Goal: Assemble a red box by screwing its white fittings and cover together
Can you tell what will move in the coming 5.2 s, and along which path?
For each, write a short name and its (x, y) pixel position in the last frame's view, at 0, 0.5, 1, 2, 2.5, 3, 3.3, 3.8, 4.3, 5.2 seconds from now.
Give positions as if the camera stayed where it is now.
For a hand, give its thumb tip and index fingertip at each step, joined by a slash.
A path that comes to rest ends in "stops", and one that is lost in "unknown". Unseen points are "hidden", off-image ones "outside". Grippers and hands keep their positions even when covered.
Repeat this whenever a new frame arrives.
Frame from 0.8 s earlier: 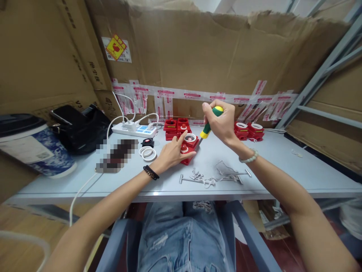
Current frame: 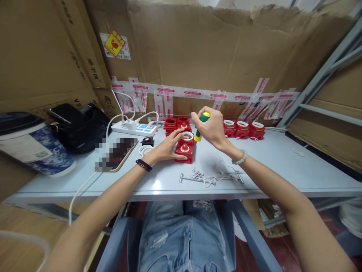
left hand: (186, 159)/(189, 140) (188, 158)/(188, 139) (188, 159)/(188, 140) (188, 159)/(189, 139) (187, 159)/(189, 139) (187, 159)/(188, 138) (187, 159)/(189, 139) (188, 159)/(189, 138) (189, 154)/(189, 133) (188, 155)/(188, 133)
right hand: (192, 113)/(199, 121) (185, 114)/(199, 120) (190, 129)/(197, 124) (196, 128)/(192, 121) (196, 129)/(194, 123) (190, 128)/(192, 122) (191, 117)/(199, 118) (192, 125)/(190, 122) (192, 123)/(193, 115) (192, 124)/(195, 123)

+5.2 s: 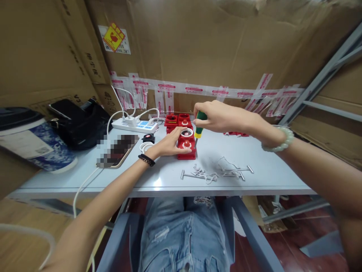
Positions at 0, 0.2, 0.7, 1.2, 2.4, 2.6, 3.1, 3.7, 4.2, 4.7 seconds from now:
green and yellow screwdriver: (199, 131) (201, 130) (199, 128) (198, 130) (213, 157) (213, 156) (220, 160) (207, 129) (206, 131) (203, 131)
right hand: (194, 121)/(197, 120) (197, 117)/(196, 117) (200, 119)/(194, 118) (198, 117)/(194, 116) (192, 148)/(198, 151) (193, 148)/(197, 148) (197, 149)/(203, 152) (207, 106)/(209, 118) (203, 110)/(206, 117) (194, 112)/(204, 118)

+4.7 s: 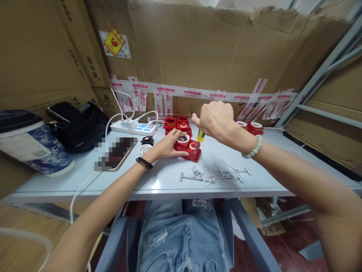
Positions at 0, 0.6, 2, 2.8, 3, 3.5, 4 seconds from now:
right hand: (192, 115)/(202, 121) (199, 132)/(195, 127) (193, 131)/(191, 127) (196, 125)/(191, 120) (195, 127)/(194, 122) (194, 125)/(195, 121) (198, 124)/(196, 120)

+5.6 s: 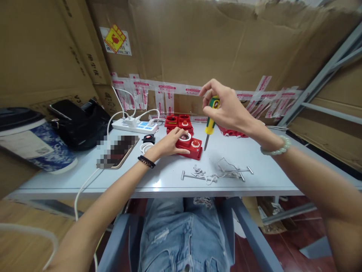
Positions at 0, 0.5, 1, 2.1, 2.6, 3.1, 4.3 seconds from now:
green and yellow screwdriver: (210, 123) (217, 159) (223, 168) (228, 149) (230, 151) (230, 152) (229, 154)
red box cover: (190, 143) (189, 143) (189, 143) (200, 121) (202, 125) (200, 128) (200, 133)
white threaded ring: (185, 136) (185, 136) (184, 136) (198, 114) (199, 118) (198, 121) (190, 131)
black socket insert: (185, 137) (185, 137) (184, 136) (185, 137) (174, 128) (150, 137) (151, 137)
left hand: (189, 153)/(189, 136) (189, 152)/(189, 136) (189, 152)/(189, 136) (184, 140)/(183, 129) (175, 128)/(178, 125) (154, 139)/(153, 139) (194, 137)/(193, 125)
right hand: (204, 109)/(198, 102) (196, 149)/(202, 153) (199, 160)/(202, 159) (205, 132)/(207, 135) (206, 134)/(208, 136) (206, 137)/(206, 136) (204, 145)/(207, 124)

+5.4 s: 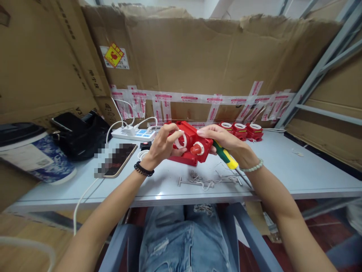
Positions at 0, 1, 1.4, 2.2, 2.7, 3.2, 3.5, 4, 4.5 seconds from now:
green and yellow screwdriver: (228, 159) (211, 168) (211, 169) (208, 171) (211, 160) (213, 154) (213, 154) (212, 157) (211, 157)
red box cover: (192, 143) (183, 133) (184, 138) (182, 137) (174, 129) (185, 124) (185, 126) (184, 127) (183, 129)
white threaded ring: (180, 141) (172, 133) (171, 134) (170, 133) (173, 128) (175, 124) (175, 126) (175, 128) (174, 131)
left hand: (187, 150)/(184, 135) (176, 139)/(174, 128) (175, 146)/(170, 127) (172, 139)/(169, 128) (161, 118)/(166, 125) (178, 131)/(176, 116) (175, 126)/(176, 121) (182, 138)/(175, 121) (182, 140)/(174, 121)
right hand: (196, 132)/(206, 144) (183, 142)/(194, 153) (185, 137)/(192, 151) (181, 145)/(189, 156) (177, 149)/(184, 151) (191, 140)/(195, 142) (190, 141)/(194, 143) stops

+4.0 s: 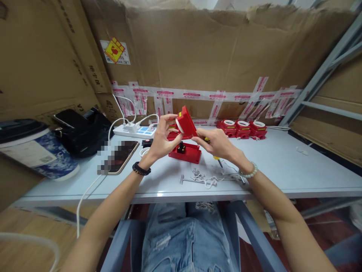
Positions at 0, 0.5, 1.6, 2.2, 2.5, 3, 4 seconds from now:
red box cover: (187, 125) (186, 126) (186, 126) (181, 130) (186, 119) (188, 115) (186, 147)
white threaded ring: (179, 125) (178, 128) (177, 127) (170, 137) (158, 129) (150, 157) hidden
left hand: (185, 136)/(178, 118) (185, 137)/(176, 118) (185, 136)/(174, 121) (174, 125)/(174, 137) (163, 130)/(161, 132) (171, 131)/(168, 111) (179, 137)/(170, 143)
right hand: (193, 139)/(199, 142) (192, 140)/(197, 143) (193, 139)/(199, 143) (190, 143)/(195, 144) (196, 136)/(199, 137) (197, 133)/(199, 134) (186, 160)/(203, 147)

